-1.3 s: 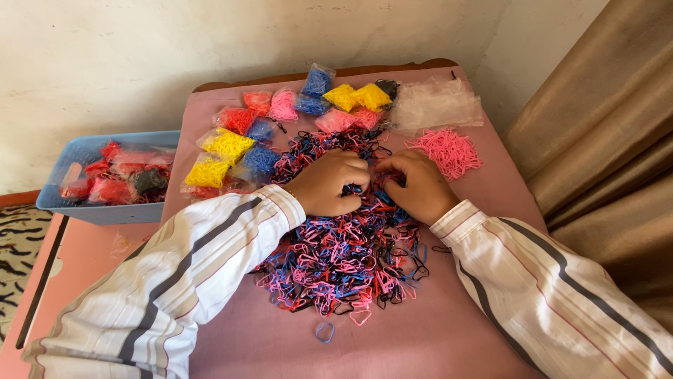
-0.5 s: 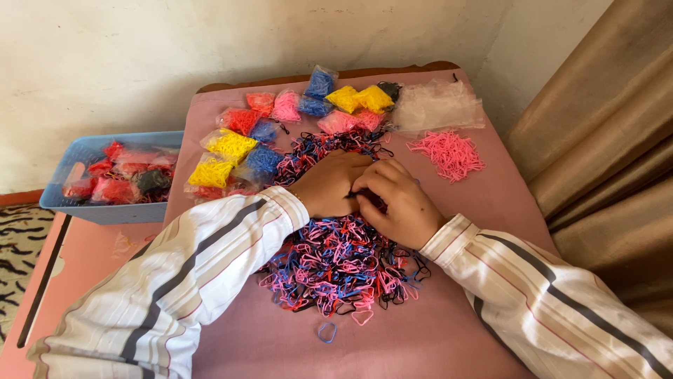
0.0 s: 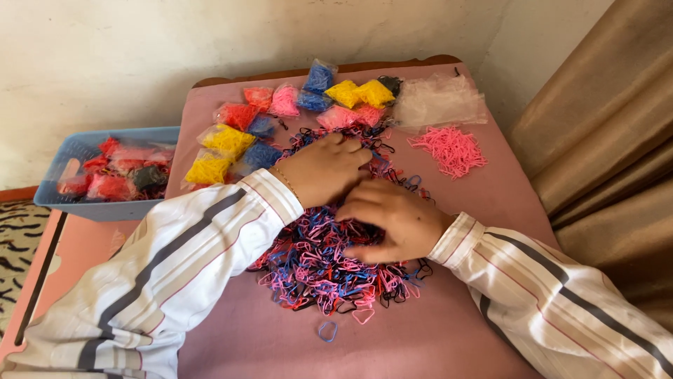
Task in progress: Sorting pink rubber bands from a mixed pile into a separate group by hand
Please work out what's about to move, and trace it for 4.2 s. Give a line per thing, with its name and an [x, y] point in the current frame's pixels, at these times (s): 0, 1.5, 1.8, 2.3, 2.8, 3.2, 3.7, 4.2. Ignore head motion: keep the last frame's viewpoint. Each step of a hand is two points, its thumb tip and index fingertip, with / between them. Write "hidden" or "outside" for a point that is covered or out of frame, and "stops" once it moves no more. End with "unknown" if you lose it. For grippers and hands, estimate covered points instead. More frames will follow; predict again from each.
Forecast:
left hand: [357, 178]/[357, 176] [329, 221]/[333, 210] [329, 235]/[332, 224] [361, 191]/[362, 176] [369, 185]/[368, 169] [356, 192]/[358, 177] [364, 184]/[374, 158] [358, 189]/[369, 181]
right hand: [344, 254]/[335, 220] [309, 205]/[323, 196] [319, 188]/[331, 188] [324, 184]/[335, 184] [383, 193]/[377, 185] [371, 206]/[367, 199] [370, 209]/[364, 186] [358, 236]/[346, 232]

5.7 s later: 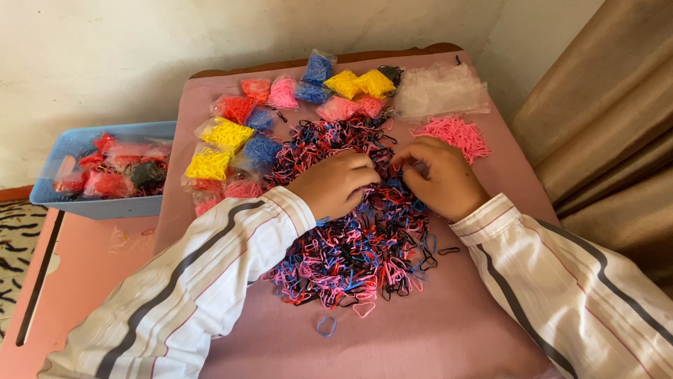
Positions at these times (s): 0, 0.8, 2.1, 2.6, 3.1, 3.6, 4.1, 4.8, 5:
left hand: [364, 186]/[377, 181] [363, 192]/[368, 171] [354, 158]/[370, 151] [372, 197]/[372, 180] [360, 183]/[373, 184] [366, 187]/[383, 179] [375, 183]/[382, 174] [371, 173]/[374, 163] [370, 171]/[374, 160]
right hand: [408, 168]/[395, 160] [406, 170]/[392, 167] [398, 169]/[389, 162] [430, 158]/[410, 158] [403, 179]/[395, 160] [391, 169]/[387, 154] [388, 171]/[383, 161] [388, 166]/[387, 155] [388, 163]/[387, 154]

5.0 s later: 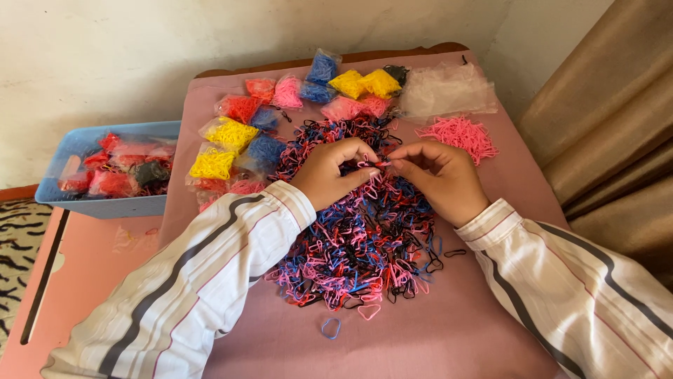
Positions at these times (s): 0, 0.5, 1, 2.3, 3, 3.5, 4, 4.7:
left hand: [376, 172]/[379, 161] [377, 171]/[377, 160] [375, 171]/[375, 159] [377, 185]/[380, 149] [378, 185]/[381, 153] [369, 190]/[377, 186] [375, 186]/[359, 191] [371, 187]/[380, 184]
right hand: [394, 163]/[392, 154] [375, 190]/[381, 169] [389, 168]/[387, 161] [384, 168]/[375, 161] [380, 166]/[376, 163] [450, 137]/[448, 109] [396, 172]/[390, 166] [396, 175]/[388, 148]

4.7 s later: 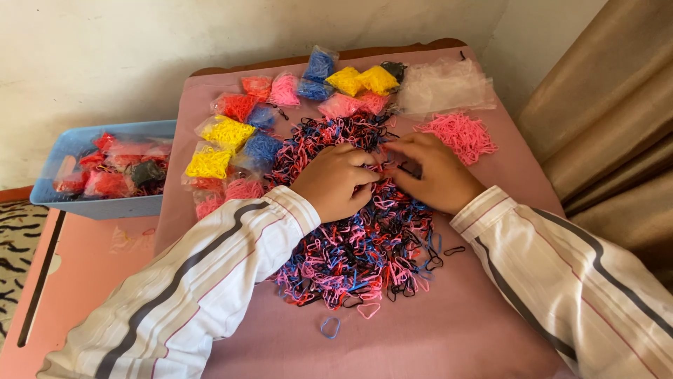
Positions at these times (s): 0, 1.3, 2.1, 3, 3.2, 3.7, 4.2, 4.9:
left hand: [369, 185]/[378, 181] [371, 166]/[375, 166] [355, 182]/[365, 173] [357, 181]/[377, 152] [372, 178]/[378, 153] [377, 172]/[376, 156] [372, 162]/[373, 158] [373, 161]/[374, 157]
right hand: [394, 172]/[385, 145] [394, 158]/[394, 149] [392, 151]/[389, 156] [382, 172]/[379, 162] [383, 165]/[380, 154] [387, 167]/[385, 159] [394, 156]/[385, 155] [389, 167]/[393, 154]

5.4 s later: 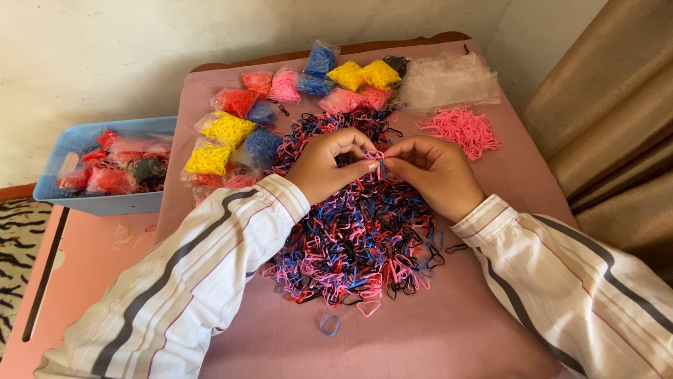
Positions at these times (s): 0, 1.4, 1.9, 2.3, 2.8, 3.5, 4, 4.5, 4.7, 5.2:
pink rubber band: [376, 159] [378, 168] [397, 151] hidden hidden hidden hidden hidden hidden hidden
left hand: [375, 165]/[377, 153] [381, 177]/[376, 153] [370, 171]/[377, 153] [361, 161]/[371, 160] [383, 181]/[384, 153] [383, 184]/[385, 163] [360, 168]/[381, 148] [370, 184]/[389, 148] [355, 186]/[388, 139] [353, 180]/[391, 136]
right hand: [388, 163]/[387, 154] [381, 167]/[380, 159] [399, 146]/[404, 139] [422, 149]/[404, 135] [392, 164]/[388, 153] [395, 157]/[393, 145] [409, 149]/[400, 137] [400, 159]/[395, 141] [394, 164]/[392, 156] [368, 181]/[355, 169]

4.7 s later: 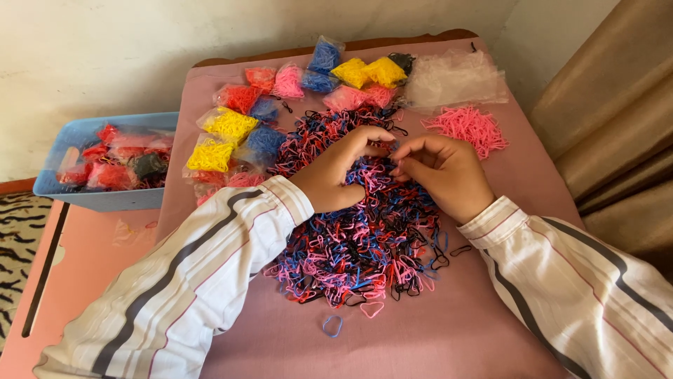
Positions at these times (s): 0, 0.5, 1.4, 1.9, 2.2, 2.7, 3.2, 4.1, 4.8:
left hand: [360, 185]/[393, 138] [358, 179]/[396, 135] [378, 167]/[380, 161] [384, 164]/[386, 164] [380, 159]/[384, 163] [379, 157]/[380, 161] [375, 160]/[370, 167] [358, 150]/[365, 144] [354, 179]/[374, 173]
right hand: [399, 163]/[396, 155] [373, 180]/[359, 168] [400, 152]/[404, 141] [392, 161]/[394, 146] [398, 157]/[399, 143] [407, 147]/[409, 133] [465, 123]/[471, 94] [393, 182]/[383, 171] [383, 178]/[378, 163]

